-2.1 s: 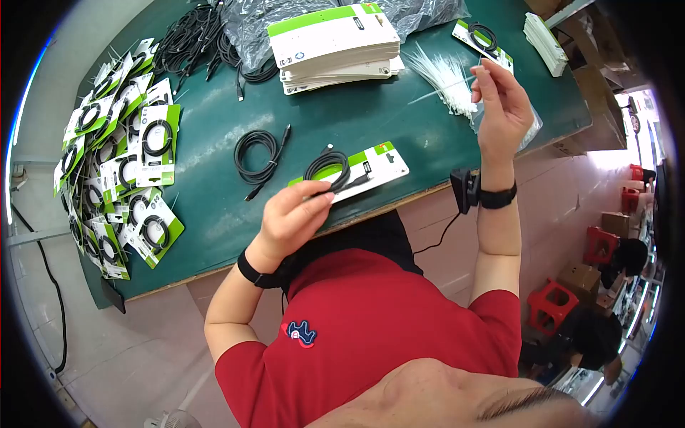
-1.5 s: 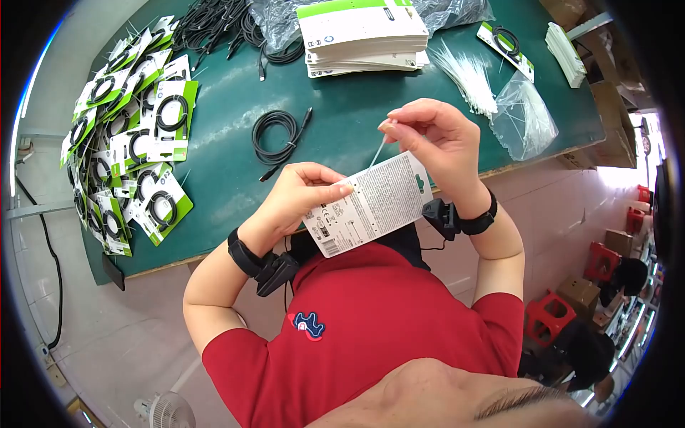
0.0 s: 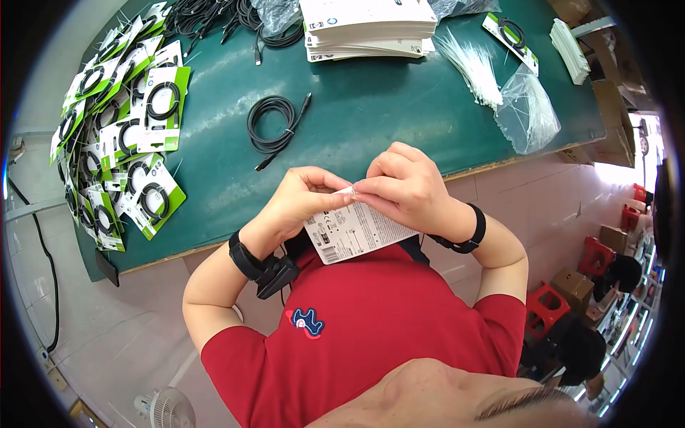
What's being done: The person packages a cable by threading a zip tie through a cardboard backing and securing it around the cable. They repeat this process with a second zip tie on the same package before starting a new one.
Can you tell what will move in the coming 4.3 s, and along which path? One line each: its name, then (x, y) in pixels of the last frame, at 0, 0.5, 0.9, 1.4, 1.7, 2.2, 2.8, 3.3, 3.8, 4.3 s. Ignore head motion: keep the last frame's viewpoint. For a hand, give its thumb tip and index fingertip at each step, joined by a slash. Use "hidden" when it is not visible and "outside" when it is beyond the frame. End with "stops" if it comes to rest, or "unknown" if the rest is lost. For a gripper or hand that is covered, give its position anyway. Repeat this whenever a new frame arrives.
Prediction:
green and white backing card: (355, 223) (359, 229) (363, 229) (365, 228) (385, 237) (391, 269) (378, 239) (368, 217) stops
coiled black cable: hidden hidden hidden hidden (362, 221) (360, 236) (345, 203) (344, 192) stops
white zip tie: (354, 193) (356, 205) (362, 203) (364, 202) (362, 212) (377, 256) (378, 188) (357, 203) (353, 201) (354, 208)
left hand: (350, 197)/(350, 190) (355, 211)/(353, 202) (361, 211)/(356, 204) (362, 212)/(355, 205) (354, 246)/(352, 236) (359, 275)/(359, 275) (343, 241)/(344, 239) (339, 222)/(336, 215) stops
right hand: (365, 195)/(360, 188) (372, 208)/(365, 204) (385, 207)/(373, 204) (392, 203)/(376, 201) (421, 198)/(410, 186) (379, 245)/(372, 243) (373, 209)/(370, 202) (357, 195)/(364, 191) (358, 191)/(364, 189) (364, 199)/(368, 195)

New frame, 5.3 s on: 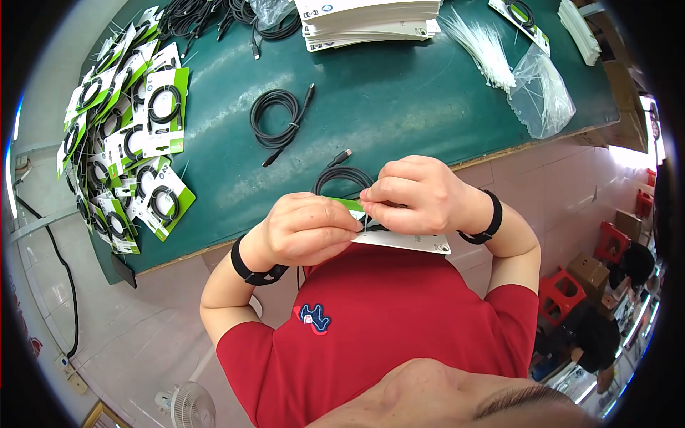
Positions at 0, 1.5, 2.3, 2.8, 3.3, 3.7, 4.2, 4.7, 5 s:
green and white backing card: (372, 230) (352, 169) (366, 150) (368, 169) (369, 154) (363, 157) (368, 161) (365, 173) (363, 171)
coiled black cable: (342, 187) (339, 157) (334, 146) (340, 150) (335, 146) (336, 146) (337, 153) (356, 173) (356, 172)
white zip tie: (366, 219) (352, 164) (354, 184) (356, 196) (367, 192) (359, 189) (359, 178) (368, 195) (366, 197)
left hand: (347, 234)/(349, 234) (346, 176)/(339, 173) (336, 174)/(349, 160) (341, 181)/(350, 168) (341, 176)/(350, 165) (339, 172)/(328, 163) (347, 202)/(349, 197) (361, 208)/(363, 199) (356, 202)/(357, 194)
right hand: (379, 211)/(379, 208) (377, 187)/(360, 180) (352, 176)/(354, 173) (367, 221)/(368, 216) (362, 189)/(353, 185) (362, 192)/(358, 188) (379, 193)/(369, 184) (397, 198)/(393, 184) (382, 199)/(378, 188)

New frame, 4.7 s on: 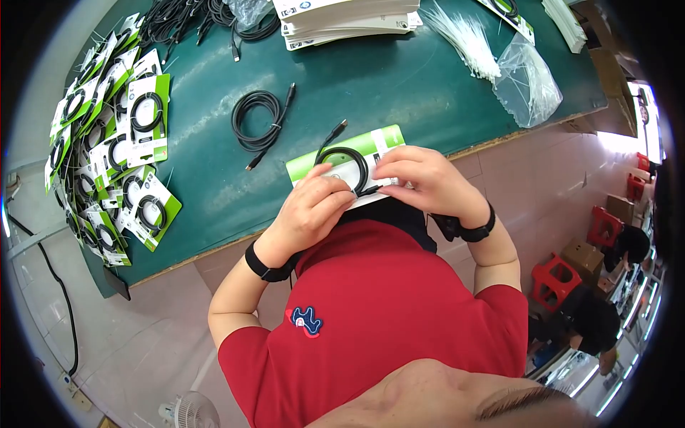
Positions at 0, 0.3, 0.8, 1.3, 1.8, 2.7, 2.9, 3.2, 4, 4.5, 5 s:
green and white backing card: (350, 171) (348, 169) (346, 172) (348, 181) (353, 188) (356, 151) (360, 149) (360, 148) (358, 148) (361, 151) (358, 161)
coiled black cable: (341, 171) (341, 171) (346, 172) (348, 181) (350, 192) (349, 162) (350, 161) (349, 162) (348, 159) (349, 163) (351, 174)
white zip tie: (354, 193) (353, 195) (353, 194) (359, 201) (365, 206) (357, 185) (358, 187) (359, 191) (357, 186) (358, 186) (358, 192)
white zip tie: hidden hidden hidden hidden hidden hidden hidden hidden (462, 46) (457, 24) (415, 46)
left hand: (348, 207)/(350, 197) (343, 201)/(343, 193) (332, 169)/(333, 148) (328, 177)/(332, 153) (331, 190)/(327, 167) (322, 172)/(330, 158) (322, 169)/(330, 157) (321, 169)/(327, 157) (321, 168)/(327, 156) (323, 171)/(329, 161) (326, 181)/(334, 172)
right hand: (384, 195)/(379, 180) (369, 196)/(365, 186) (358, 164)/(351, 147) (359, 165)/(351, 153) (364, 176)/(353, 167) (399, 143)/(399, 129) (476, 77)/(477, 69) (468, 51)/(469, 48) (464, 49)/(463, 49) (463, 57)/(455, 55) (416, 82)/(411, 76)

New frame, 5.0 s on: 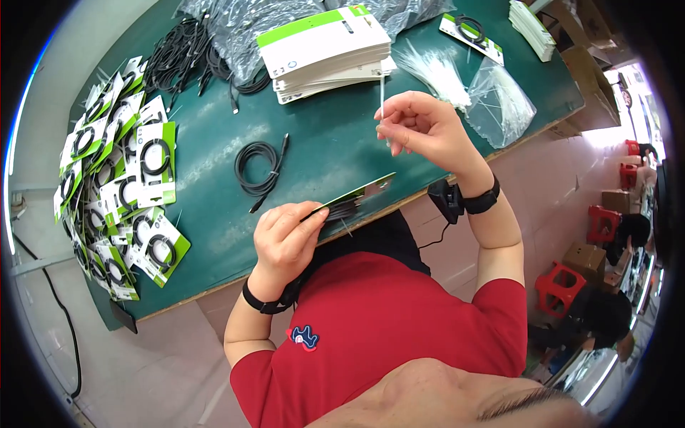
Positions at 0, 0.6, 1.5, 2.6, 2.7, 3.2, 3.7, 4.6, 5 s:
green and white backing card: (345, 200) (345, 220) (345, 220) (347, 217) (346, 214) (343, 218) (345, 199) (343, 217) (342, 222)
coiled black cable: (339, 212) (345, 241) (345, 240) (347, 229) (342, 225) (342, 223) (343, 208) (339, 216) (340, 220)
white zip tie: (347, 227) (332, 209) (333, 211) (325, 205) (324, 205) (347, 223) (370, 242) (356, 232) (359, 235)
white zip tie: (382, 98) (340, 192) (342, 199) (346, 246) (347, 234) (336, 206) (339, 208) (336, 193) (332, 191)
left hand: (319, 219)/(325, 211) (325, 245)/(331, 242) (322, 244)/(330, 241) (316, 236)/(328, 228) (316, 230)/(327, 222) (323, 228)/(333, 220) (323, 213)/(327, 207) (325, 206)/(321, 196) (327, 210)/(320, 192)
right hand: (385, 129)/(381, 125) (348, 166)/(345, 168) (351, 171)/(348, 173) (342, 212)/(339, 209) (340, 190)/(337, 186) (352, 226)/(358, 220) (354, 228)/(354, 225) (341, 197)/(338, 191) (340, 196)/(342, 193)

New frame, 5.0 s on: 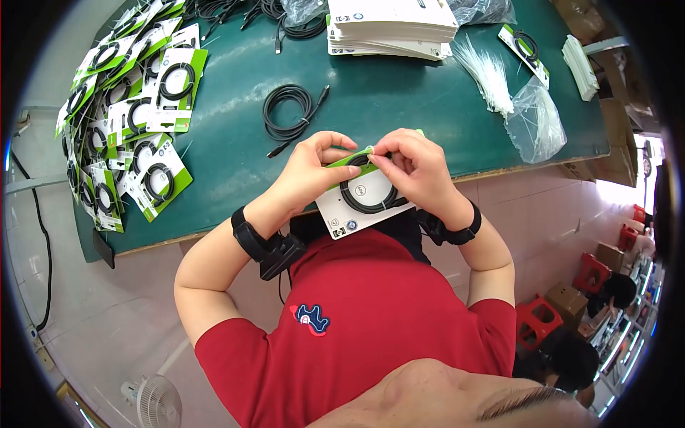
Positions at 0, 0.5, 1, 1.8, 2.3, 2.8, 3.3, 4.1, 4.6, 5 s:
green and white backing card: (369, 187) (370, 190) (369, 192) (368, 196) (367, 196) (368, 195) (369, 194) (369, 195) (392, 174) (400, 177)
white zip tie: (383, 205) (383, 208) (383, 210) (384, 215) (384, 216) (384, 213) (384, 213) (385, 214) (391, 207) (396, 212)
white zip tie: (369, 151) (365, 159) (364, 168) (369, 164) (372, 164) (374, 161) (372, 162) (370, 167) (360, 152) (366, 152)
right hand: (376, 159)/(380, 156) (371, 166)/(374, 162) (374, 177)/(376, 174) (380, 176)/(381, 171) (381, 177)/(384, 172) (383, 169)/(388, 164) (382, 172)/(386, 167) (380, 181)/(382, 178) (437, 135)/(432, 124) (397, 176)/(391, 142)

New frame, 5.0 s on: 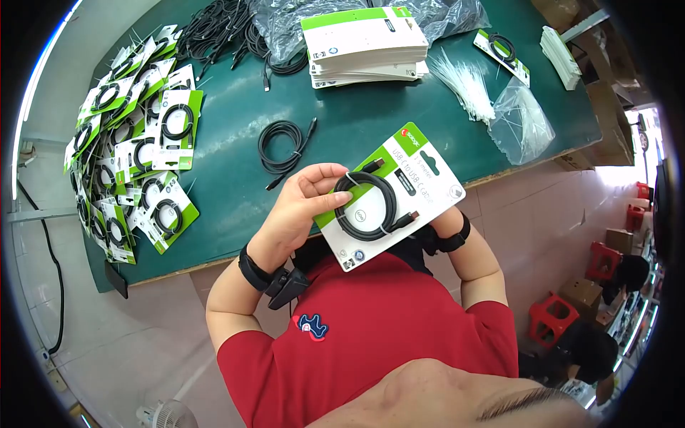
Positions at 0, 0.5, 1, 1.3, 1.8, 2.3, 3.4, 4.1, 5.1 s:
green and white backing card: (385, 198) (388, 195) (351, 170) (358, 172) (338, 173) (346, 175) (346, 173) (343, 172) (341, 179)
coiled black cable: (365, 205) (370, 206) (345, 180) (353, 184) (339, 179) (346, 184) (345, 182) (341, 187) (347, 201)
white zip tie: (384, 230) (391, 228) (369, 183) hidden hidden hidden hidden hidden hidden
white zip tie: (351, 179) (355, 182) (324, 168) (334, 171) hidden hidden hidden hidden hidden
left hand: (347, 197)/(346, 172) (347, 200)/(350, 172) (327, 183)/(317, 163) (331, 184)/(323, 165) (324, 183)/(320, 173) (340, 212)/(337, 193) (341, 209)/(336, 195) (339, 211)/(340, 190) (348, 224)/(349, 199)
right hand: (383, 198)/(375, 166) (388, 193)/(378, 165) (399, 145)/(396, 130) (362, 168)/(361, 156) (361, 191)/(354, 178) (367, 207)/(364, 194) (361, 192)/(356, 180) (372, 207)/(369, 198) (471, 102)/(468, 102)

